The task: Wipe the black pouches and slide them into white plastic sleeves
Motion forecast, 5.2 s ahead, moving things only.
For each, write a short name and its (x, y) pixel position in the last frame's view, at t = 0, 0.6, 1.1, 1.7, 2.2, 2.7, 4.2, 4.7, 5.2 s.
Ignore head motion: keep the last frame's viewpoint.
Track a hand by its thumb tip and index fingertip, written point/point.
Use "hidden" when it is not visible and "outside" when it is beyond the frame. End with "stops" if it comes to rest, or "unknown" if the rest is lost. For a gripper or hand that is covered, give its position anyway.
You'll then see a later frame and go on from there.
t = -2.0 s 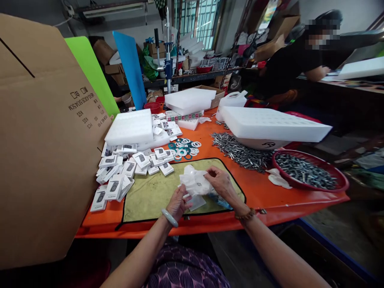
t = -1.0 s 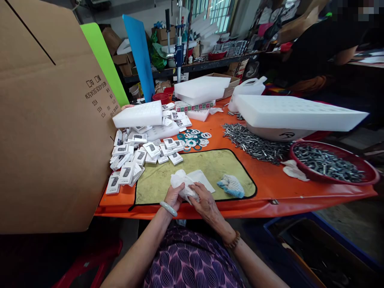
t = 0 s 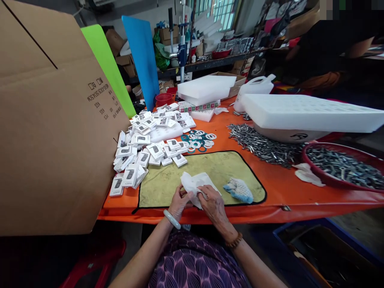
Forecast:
bunch of white plastic sleeves: (191, 188) (183, 185) (187, 188) (189, 190) (201, 190) (227, 175) (251, 172) stops
white plastic sleeve: (206, 182) (206, 182) (206, 182) (206, 182) (206, 182) (206, 182) (202, 179) (201, 189) (186, 205)
left hand: (192, 192)/(189, 185) (171, 175)/(182, 176) (173, 177)/(186, 177) (185, 181)/(191, 180) (195, 179)/(199, 181) (202, 180)/(202, 181) (202, 195)/(204, 194) (194, 190)/(191, 185) (186, 196)/(187, 197)
right hand: (201, 192)/(195, 189) (193, 191)/(189, 188) (197, 193)/(195, 190) (192, 205)/(189, 196) (206, 190)/(213, 181) (236, 172)/(237, 173) (203, 172)/(200, 170) (202, 185)/(202, 188) (191, 199)/(193, 199)

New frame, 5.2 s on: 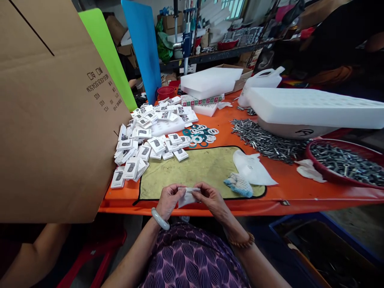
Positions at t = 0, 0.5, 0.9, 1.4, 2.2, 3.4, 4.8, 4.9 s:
white plastic sleeve: (188, 197) (191, 204) (192, 210) (184, 218) (193, 215) (198, 211) (201, 216) (197, 216)
blue and white wiping cloth: (239, 186) (239, 186) (239, 186) (239, 186) (233, 183) (221, 181) (223, 177) (226, 177)
left hand: (187, 188)/(187, 191) (188, 191)/(185, 197) (188, 191)/(182, 199) (187, 195)/(180, 199) (190, 202)/(187, 205) (195, 203)/(194, 205) (204, 215)/(203, 222) (199, 214)/(199, 222)
right hand: (192, 192)/(194, 192) (193, 196)/(197, 204) (196, 197)/(198, 203) (190, 208)/(191, 209) (227, 182)/(229, 178) (223, 178)/(225, 181) (229, 169)/(227, 170) (228, 168)/(230, 170)

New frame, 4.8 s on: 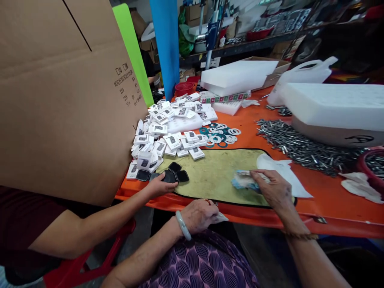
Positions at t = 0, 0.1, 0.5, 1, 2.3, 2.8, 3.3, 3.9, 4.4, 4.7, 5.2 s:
white plastic sleeve: (220, 218) (215, 217) (191, 218) (190, 195) (213, 168) stops
blue and white wiping cloth: (247, 181) (249, 182) (254, 187) (254, 187) (245, 181) (176, 184) (212, 197) (188, 202) (207, 209) (202, 200) (193, 186)
black pouch: (177, 177) (177, 177) (177, 177) (177, 177) (178, 179) (188, 176) (196, 196) (183, 206) (189, 202) (190, 184) (190, 184)
black pouch: (173, 169) (173, 169) (173, 169) (173, 169) (173, 169) (173, 169) (173, 169) (173, 169) (173, 169) (167, 174) (175, 180)
left hand: (221, 217)/(219, 224) (216, 215)/(216, 223) (193, 212)/(192, 215) (186, 183)/(184, 186) (174, 187)/(171, 180) (176, 173)/(192, 183) (187, 185)/(203, 200) (189, 191)/(192, 193) (197, 198)/(191, 197) (174, 173)/(167, 167) (184, 175)/(184, 176)
right hand: (253, 172)/(251, 174) (252, 172)/(253, 175) (190, 175)/(190, 169) (191, 187)/(188, 183) (245, 183)/(244, 183) (181, 185)/(177, 183) (199, 183)/(196, 185) (194, 201)/(192, 205) (199, 201)/(203, 199) (203, 187)/(210, 192) (192, 180)/(193, 175)

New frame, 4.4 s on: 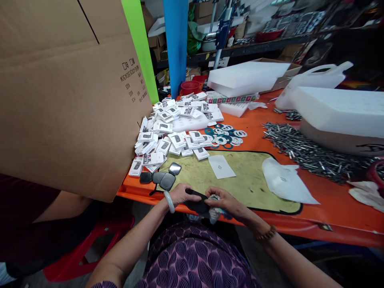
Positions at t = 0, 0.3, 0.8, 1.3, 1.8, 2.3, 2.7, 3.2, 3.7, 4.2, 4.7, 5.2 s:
blue and white wiping cloth: (215, 210) (208, 201) (200, 187) (197, 198) (198, 197) (207, 194) (203, 182) (177, 181) (178, 187) (189, 215) (199, 217) (202, 196)
black pouch: (197, 202) (201, 184) stops
black pouch: (171, 176) (173, 173) (183, 179) (187, 196) (187, 195) (191, 189) (189, 177) stops
black pouch: (151, 178) (151, 178) (151, 178) (151, 178) (151, 178) (151, 178) (151, 178) (154, 177) (156, 178) (173, 193) (183, 198) (200, 205)
left hand: (201, 198)/(194, 196) (178, 172)/(171, 166) (189, 174)/(188, 176) (182, 179)/(193, 190) (181, 182)/(188, 188) (189, 184)/(189, 189) (159, 177)/(160, 174) (153, 181)/(142, 174) (146, 174)/(145, 177) (170, 184)/(172, 176) (188, 203)/(188, 192) (192, 188)/(204, 207)
right hand: (204, 201)/(208, 200) (208, 188)/(214, 193) (197, 179)/(198, 175) (192, 183)/(188, 183) (193, 188)/(188, 191) (194, 177)/(193, 184) (193, 176)/(185, 175) (168, 179)/(166, 173) (168, 180)/(170, 176) (177, 198)/(179, 193) (190, 189)/(189, 200) (196, 177)/(193, 181)

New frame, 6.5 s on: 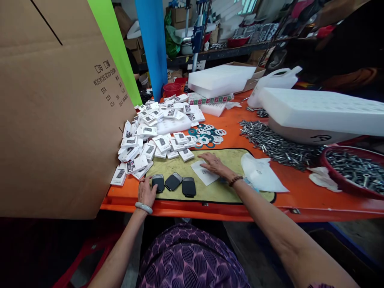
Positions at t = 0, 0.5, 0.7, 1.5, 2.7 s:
white plastic sleeve: (205, 172) (190, 196) (184, 205) (145, 214) (165, 215)
black pouch: (158, 183) (154, 182) (154, 182) (157, 185) (167, 193)
left hand: (155, 185)/(154, 178) (185, 190)/(184, 186) (172, 194)/(168, 199) (142, 209)/(144, 209) (165, 202)/(162, 205)
right hand: (202, 164)/(198, 158) (180, 185)/(182, 184) (174, 193)/(178, 193) (158, 187)/(158, 178) (167, 197)/(169, 188)

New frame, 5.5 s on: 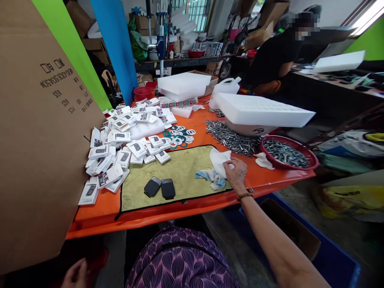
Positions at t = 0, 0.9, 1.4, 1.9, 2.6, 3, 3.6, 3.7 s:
black pouch: (168, 189) (168, 189) (168, 189) (168, 189) (169, 188) (159, 189) (155, 197) (153, 196)
white plastic sleeve: hidden (157, 216) (154, 217) (164, 235) (152, 206) (160, 205) (165, 215) (165, 214)
left hand: (95, 252)/(93, 258) (155, 206)/(149, 205) (150, 205)/(145, 204) (154, 213)/(151, 220) (149, 208)/(152, 209) (156, 208)/(159, 210) (159, 208)/(156, 209) (158, 207)/(155, 208)
right hand: (225, 163)/(224, 165) (149, 201)/(152, 196) (151, 202)/(155, 203) (158, 207)/(165, 217) (171, 187)/(172, 178) (165, 186)/(167, 179) (162, 198)/(163, 187) (164, 199)/(166, 190)

